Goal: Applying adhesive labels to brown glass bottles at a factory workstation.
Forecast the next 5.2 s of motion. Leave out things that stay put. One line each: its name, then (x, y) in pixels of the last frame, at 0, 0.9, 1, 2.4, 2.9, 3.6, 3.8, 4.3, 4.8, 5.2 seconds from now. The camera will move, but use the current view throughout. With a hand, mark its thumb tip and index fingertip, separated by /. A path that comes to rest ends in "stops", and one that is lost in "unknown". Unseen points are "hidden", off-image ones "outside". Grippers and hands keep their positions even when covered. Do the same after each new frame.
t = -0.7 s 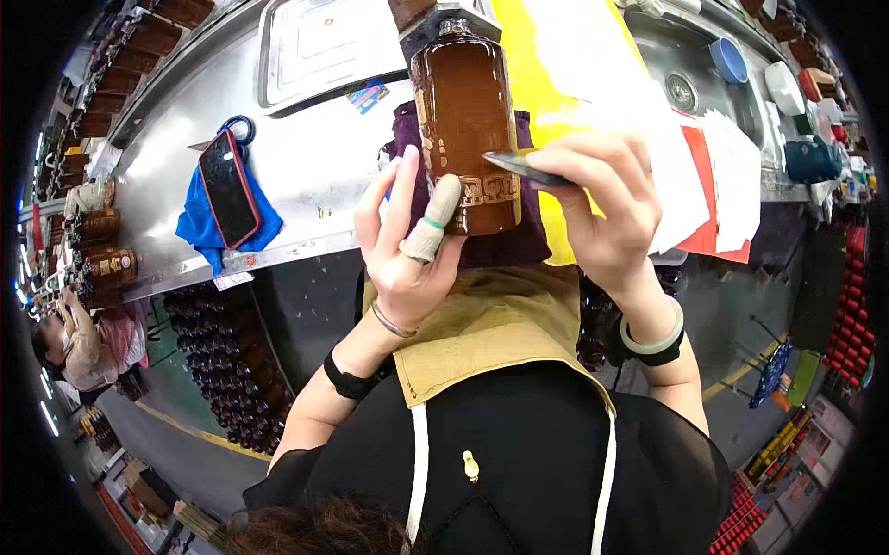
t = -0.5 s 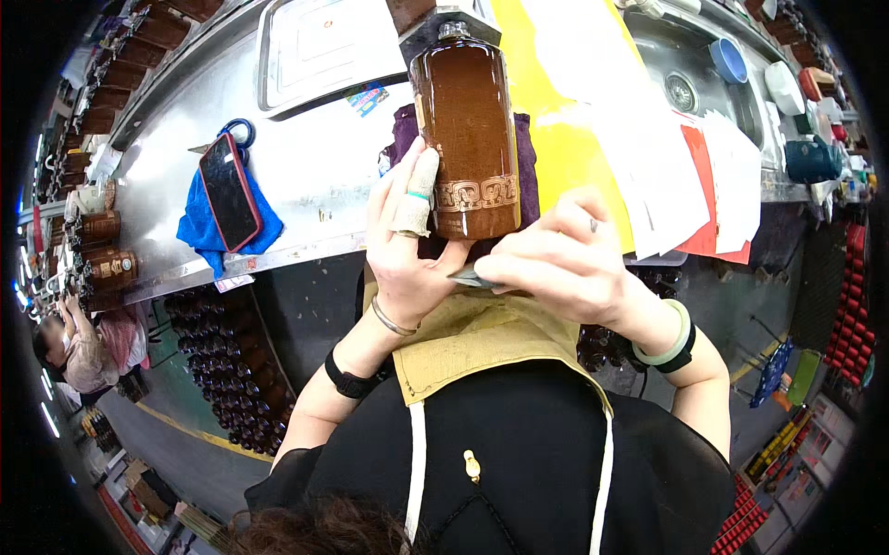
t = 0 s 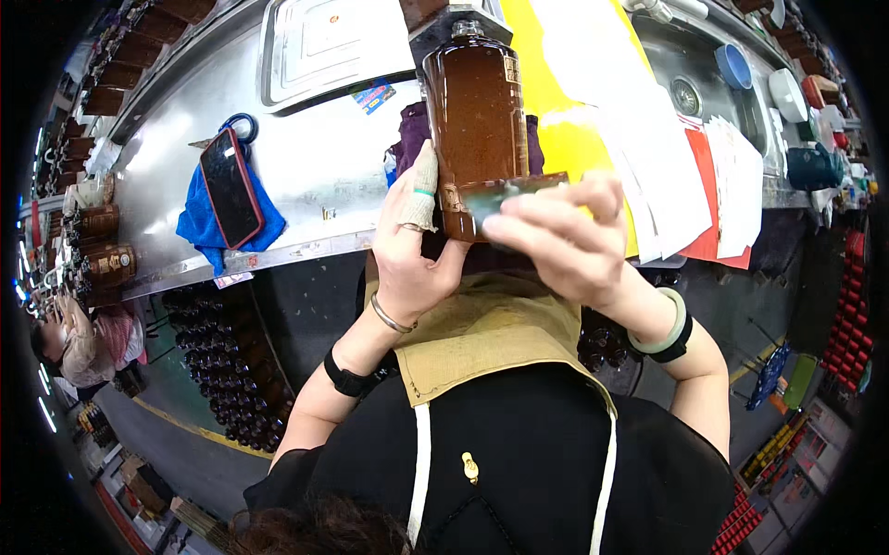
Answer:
dark green scraper card: (508, 197) (533, 174) (513, 194) (509, 222) (514, 204) (481, 264) (506, 225) (532, 203) (608, 191) (620, 183)
left hand: (459, 224)/(434, 153) (452, 223)/(439, 153) (455, 225)/(438, 153) (453, 225)/(431, 159) (466, 224)/(443, 156) (466, 226)/(416, 151) (469, 223)/(421, 143) (453, 230)/(428, 153) (456, 229)/(459, 212) (464, 220)/(487, 210)
right hand: (515, 250)/(493, 237) (532, 214)/(515, 197) (530, 225)/(510, 211) (523, 265)/(493, 252) (524, 240)/(503, 231) (515, 245)/(494, 225) (524, 254)/(500, 247) (536, 240)/(520, 230) (609, 189)/(626, 167) (630, 180)/(638, 152)

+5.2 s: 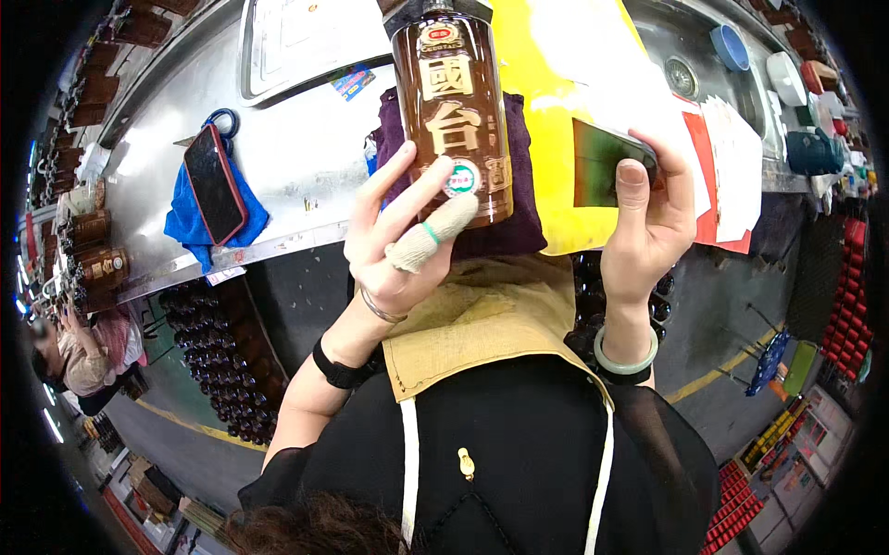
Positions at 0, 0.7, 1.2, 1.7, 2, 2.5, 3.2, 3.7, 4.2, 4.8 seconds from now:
dark green scraper card: (613, 164) (529, 185) (459, 254) (424, 67) (468, 20) (466, 1) (499, 158) (473, 251) (524, 175) (452, 53)
left hand: (450, 205)/(472, 194) (436, 218)/(441, 193) (465, 210)/(395, 135) (476, 211)/(398, 129) (463, 214)/(398, 136) (468, 209)/(390, 128) (461, 204)/(401, 127) (435, 209)/(408, 135) (448, 211)/(421, 136) (447, 205)/(396, 127)
right hand: (624, 160)/(631, 130) (543, 202)/(543, 182) (501, 260)/(478, 235) (467, 103)/(448, 88) (490, 47)/(471, 25) (483, 21)/(461, 3) (512, 206)/(486, 190) (508, 255)/(482, 245) (535, 220)/(513, 203) (467, 62)/(461, 29)

